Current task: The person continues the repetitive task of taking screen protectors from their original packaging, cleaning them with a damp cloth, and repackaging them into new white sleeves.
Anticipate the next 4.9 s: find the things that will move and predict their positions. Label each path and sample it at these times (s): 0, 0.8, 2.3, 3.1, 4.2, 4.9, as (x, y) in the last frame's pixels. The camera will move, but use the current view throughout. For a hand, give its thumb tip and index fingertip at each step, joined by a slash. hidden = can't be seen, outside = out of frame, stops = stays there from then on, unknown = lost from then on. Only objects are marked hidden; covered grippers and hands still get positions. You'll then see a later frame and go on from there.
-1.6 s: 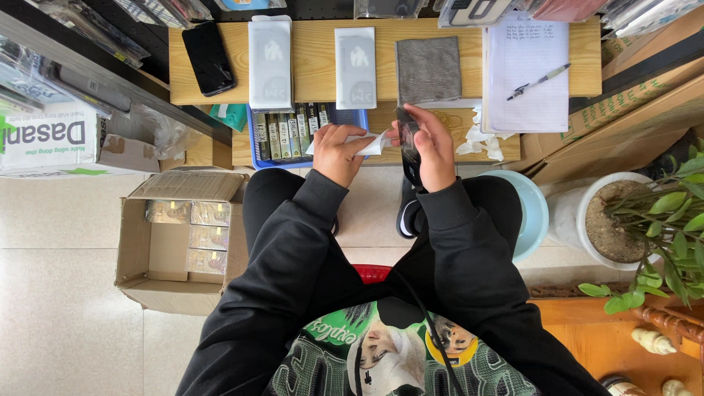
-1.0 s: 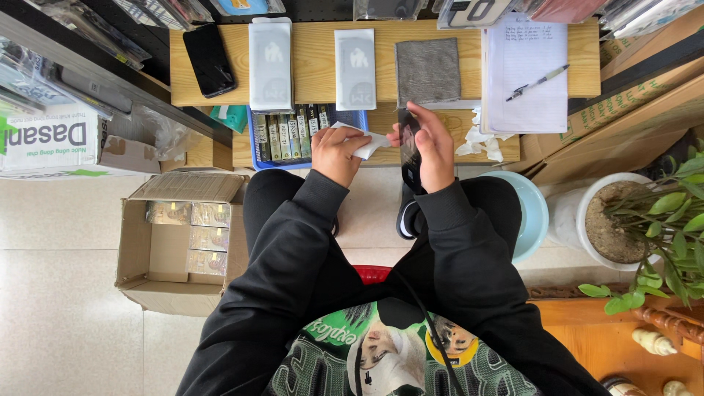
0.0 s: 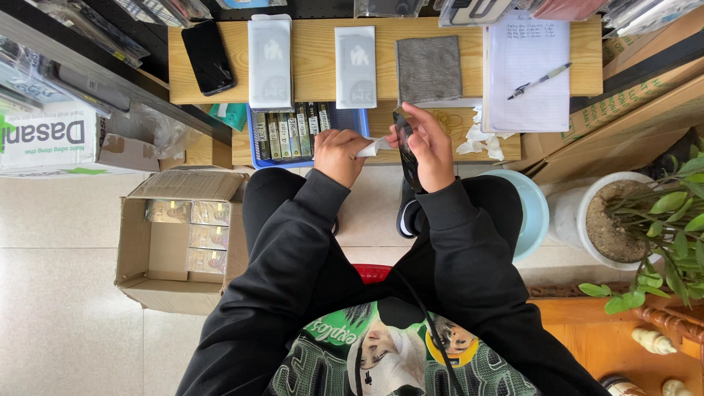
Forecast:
white paper sleeve: (372, 146) (371, 146) (378, 145) (379, 157) (368, 141) (375, 130)
dark glass screen protector: (406, 145) (415, 145) (417, 125) hidden hidden hidden
left hand: (365, 149)/(370, 146) (365, 147)/(369, 144) (374, 149)/(379, 144) (367, 133)/(380, 147) (365, 133)/(360, 125) (371, 136)/(340, 127)
right hand: (412, 135)/(404, 105) (431, 123)/(418, 98) (443, 108)/(458, 94) (388, 138)/(392, 110) (372, 153)/(381, 145) (378, 139)/(409, 125)

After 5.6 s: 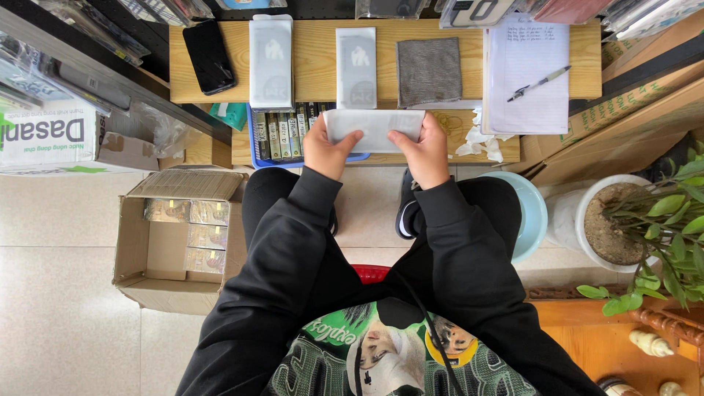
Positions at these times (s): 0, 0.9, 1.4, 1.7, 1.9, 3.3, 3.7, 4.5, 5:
white paper sleeve: (374, 130) (363, 127) (377, 128) (376, 129) (375, 129) (361, 106) (307, 77) (271, 63) (270, 59)
left hand: (363, 132)/(346, 122) (341, 122)/(304, 90) (372, 140)/(345, 124) (371, 138)/(342, 129) (371, 137)/(341, 126) (342, 120)/(346, 112) (303, 107)/(284, 87) (264, 91)/(257, 88) (290, 91)/(258, 83)
right hand: (387, 131)/(404, 120) (393, 130)/(397, 114) (376, 137)/(405, 131) (376, 135)/(405, 138) (376, 135)/(404, 136) (387, 133)/(382, 118) (366, 145)/(367, 130) (363, 155)/(364, 143) (360, 159)/(362, 145)

